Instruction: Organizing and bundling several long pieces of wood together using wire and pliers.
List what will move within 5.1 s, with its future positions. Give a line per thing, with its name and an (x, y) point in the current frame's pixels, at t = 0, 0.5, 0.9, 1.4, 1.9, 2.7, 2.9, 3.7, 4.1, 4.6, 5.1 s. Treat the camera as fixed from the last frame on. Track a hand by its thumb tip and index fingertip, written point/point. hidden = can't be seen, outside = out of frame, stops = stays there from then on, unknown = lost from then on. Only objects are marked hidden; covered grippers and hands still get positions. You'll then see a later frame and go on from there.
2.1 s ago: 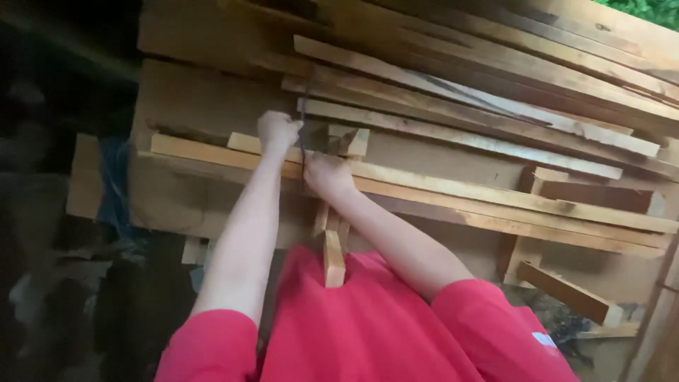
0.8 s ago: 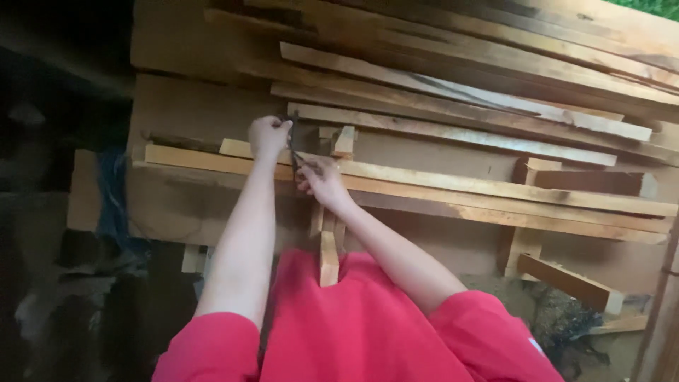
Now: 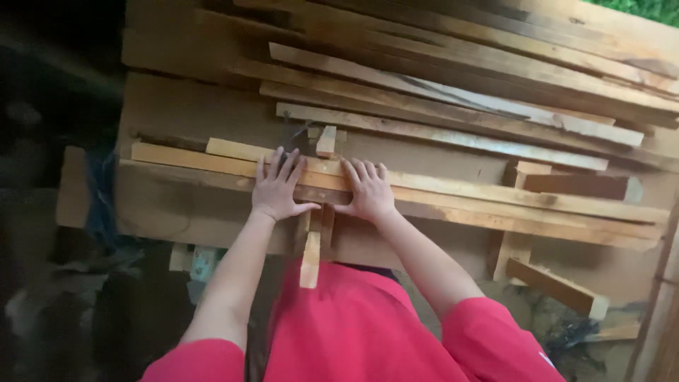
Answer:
black tying strap: hidden hidden hidden hidden (148, 176) (227, 138) (248, 132) (319, 162) (372, 204) (374, 192) (333, 186)
left hand: (313, 210)/(305, 160) (303, 203)/(297, 154) (291, 195)/(280, 164) (148, 184)/(152, 175) (127, 187)/(133, 173) (155, 174)/(152, 169) (172, 142)/(179, 142) (306, 99)/(324, 104) (376, 225)/(376, 234) (373, 193)/(379, 207) (314, 134)/(335, 139)
right hand: (334, 211)/(345, 161) (328, 208)/(338, 155) (327, 187)/(330, 175) (202, 180)/(204, 171) (157, 183)/(167, 171) (236, 148)/(233, 141) (250, 143)/(248, 137) (333, 213)/(335, 201) (363, 184)/(359, 176) (404, 165)/(381, 162) (348, 195)/(340, 203)

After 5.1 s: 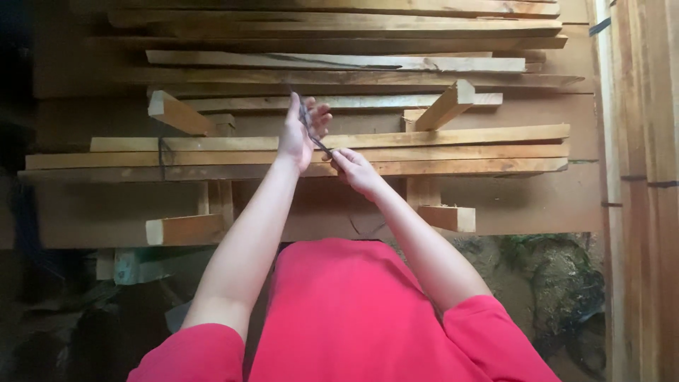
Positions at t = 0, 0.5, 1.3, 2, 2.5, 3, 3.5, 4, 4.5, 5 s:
black tying strap: (320, 143) (319, 158) (319, 204) (348, 213) (345, 226) (281, 172) (280, 169) (338, 164) (325, 139) (326, 116)
left hand: (294, 94)/(314, 101) (294, 140)/(272, 127) (308, 219)/(300, 213) (339, 146)/(328, 153) (364, 161)/(347, 166) (353, 158)/(336, 167) (344, 161)/(331, 168) (346, 132)/(348, 142) (330, 93)/(334, 113) (331, 81)/(338, 102)
right hand: (336, 150)/(331, 159) (331, 166)/(323, 168) (348, 201)/(348, 204) (352, 197)/(351, 198) (340, 216)/(346, 213) (340, 206)/(346, 206) (339, 212)/(341, 211) (348, 231)/(347, 235) (339, 208)/(335, 212) (340, 153)/(338, 168)

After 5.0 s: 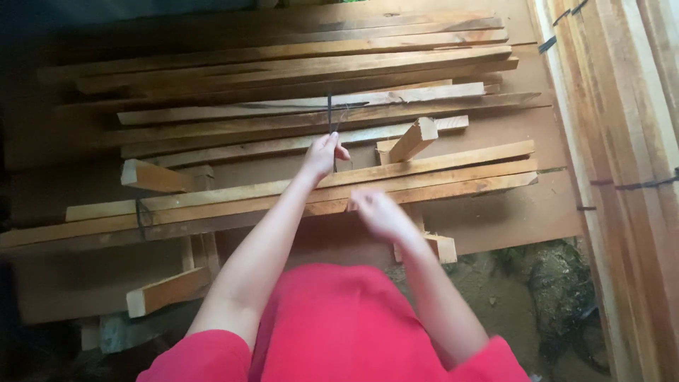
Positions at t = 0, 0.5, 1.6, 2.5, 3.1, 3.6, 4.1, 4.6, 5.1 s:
black tying strap: (335, 164) (340, 167) (340, 147) (324, 144) (324, 146) (330, 141) (335, 144) (334, 150) (339, 165)
left hand: (336, 132)/(343, 150) (327, 122)/(335, 135) (328, 133)/(332, 138) (320, 133)/(326, 139) (317, 132)/(325, 138) (336, 139)/(331, 144) (336, 134)/(334, 136) (335, 148)/(334, 159) (335, 155)/(332, 152)
right hand: (353, 197)/(352, 211) (366, 143)/(357, 147) (327, 104)/(325, 106) (331, 151)/(332, 151) (328, 157)/(329, 155) (336, 149)/(334, 148) (336, 151)/(335, 153) (337, 149)/(333, 153) (339, 148)/(339, 152)

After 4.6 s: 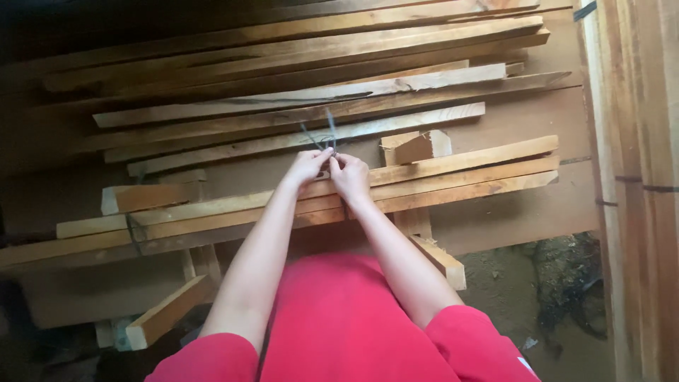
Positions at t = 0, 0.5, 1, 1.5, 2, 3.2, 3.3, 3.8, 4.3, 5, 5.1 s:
black tying strap: (332, 157) (338, 173) (327, 165) (334, 175) (336, 177) (328, 170) (331, 172) (336, 174) (339, 185) (333, 169) (337, 171)
bundle of long wooden slats: (315, 203) (315, 203) (315, 203) (315, 203) (315, 203) (315, 203) (315, 203) (315, 203) (325, 193) (315, 198) (318, 199)
right hand: (333, 161)/(330, 164) (337, 155)/(338, 158) (333, 167)/(327, 162) (331, 168)/(328, 173) (335, 175)/(335, 172) (338, 197)/(339, 197) (337, 195)/(337, 191) (338, 186)/(341, 192) (344, 205)/(343, 209) (340, 187)/(340, 197) (341, 188)/(338, 199)

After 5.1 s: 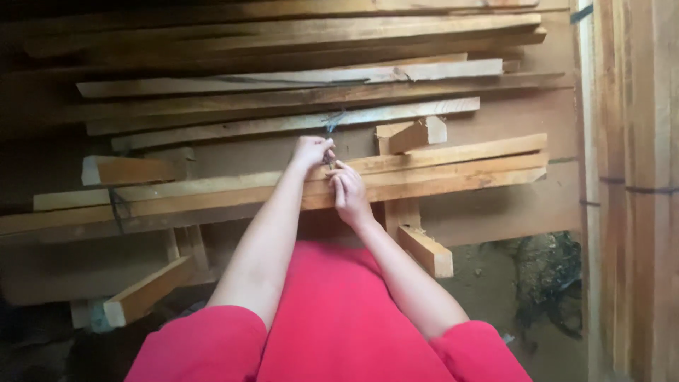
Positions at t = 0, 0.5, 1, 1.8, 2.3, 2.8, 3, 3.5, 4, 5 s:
black tying strap: (330, 160) (333, 172) (329, 173) (331, 165) (333, 170) (337, 169) (338, 170) (342, 167) stops
left hand: (331, 142)/(332, 151) (340, 163)/(335, 169) (334, 156)/(326, 170) (331, 160)/(328, 164) (332, 153)/(329, 166) (342, 155)/(341, 165) (346, 153)/(344, 164) (347, 173)/(345, 168) (349, 165)/(343, 161) (347, 166)/(344, 164)
right hand: (335, 178)/(333, 189) (330, 187)/(330, 192) (326, 190)/(327, 194) (328, 188)/(329, 195) (333, 187)/(333, 198) (334, 190)/(334, 197) (336, 188)/(335, 197) stops

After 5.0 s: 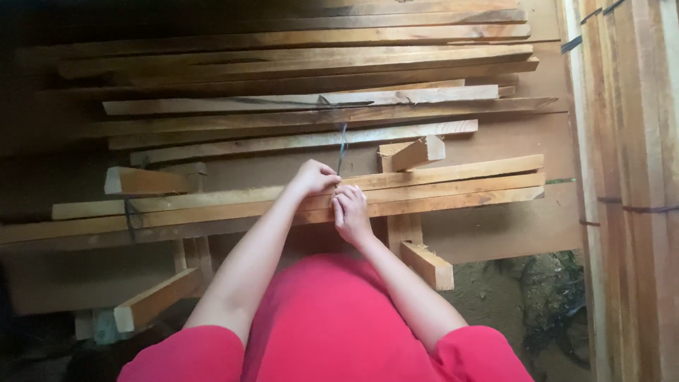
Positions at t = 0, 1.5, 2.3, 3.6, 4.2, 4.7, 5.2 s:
black tying strap: (337, 180) (343, 175) (348, 181) (343, 188) (342, 189) (342, 191) (335, 194)
left hand: (339, 181)/(337, 179) (343, 152)/(344, 157) (335, 177)/(337, 178) (342, 185)/(341, 180) (340, 186)/(339, 184) (340, 187)/(339, 184) (333, 185)/(333, 184)
right hand: (333, 200)/(333, 207) (340, 177)/(339, 175) (343, 178)/(342, 179) (335, 180)/(340, 183) (341, 186)/(334, 179) (339, 192)/(347, 198) (342, 187)/(343, 189)

